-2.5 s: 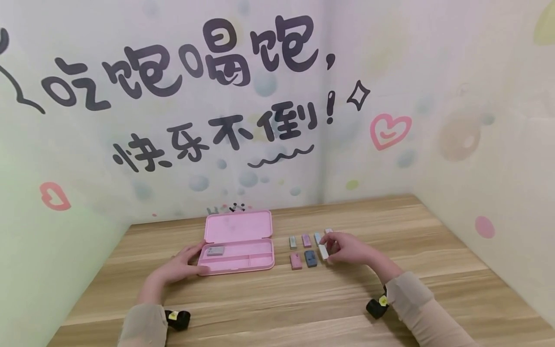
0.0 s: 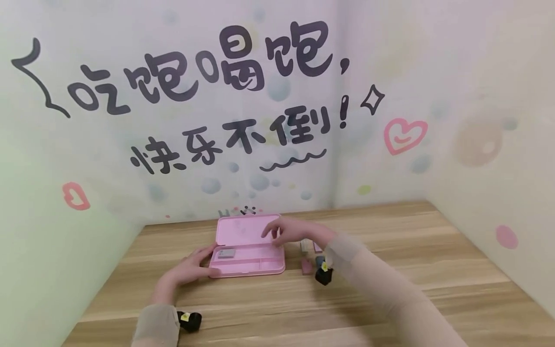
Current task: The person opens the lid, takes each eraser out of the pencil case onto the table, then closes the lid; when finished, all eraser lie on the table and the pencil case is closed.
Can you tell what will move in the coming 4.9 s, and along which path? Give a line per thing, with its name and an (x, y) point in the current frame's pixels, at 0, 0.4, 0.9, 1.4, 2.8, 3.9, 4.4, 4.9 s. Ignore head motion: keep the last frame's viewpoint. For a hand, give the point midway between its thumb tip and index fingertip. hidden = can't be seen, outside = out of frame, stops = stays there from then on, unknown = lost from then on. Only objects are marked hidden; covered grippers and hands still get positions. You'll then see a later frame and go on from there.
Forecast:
gray eraser: (226, 254) (226, 254) (226, 254) (226, 253) (230, 251) (244, 241) (270, 239) (299, 241)
right hand: (267, 241) (241, 242) (227, 249) (227, 252) (230, 252) (244, 242) (269, 241) (297, 244)

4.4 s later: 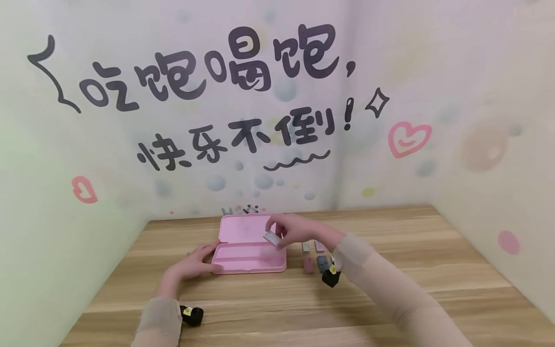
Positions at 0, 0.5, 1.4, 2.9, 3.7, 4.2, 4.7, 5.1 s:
gray eraser: (272, 238) (301, 241) (349, 256) (350, 260) (349, 259) hidden hidden hidden
right hand: (271, 239) (299, 243) (347, 257) (346, 260) (301, 225) (287, 216) (282, 215) (280, 209)

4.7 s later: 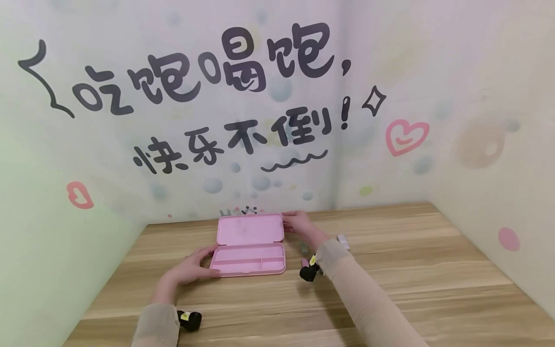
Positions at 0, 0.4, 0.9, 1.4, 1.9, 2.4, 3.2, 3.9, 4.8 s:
left hand: (219, 257) (220, 257) (219, 258) (218, 258) (214, 256) (218, 249) (231, 257) stops
right hand: (280, 216) (279, 210) (271, 222) (267, 236) (267, 243) (267, 253) (269, 260) stops

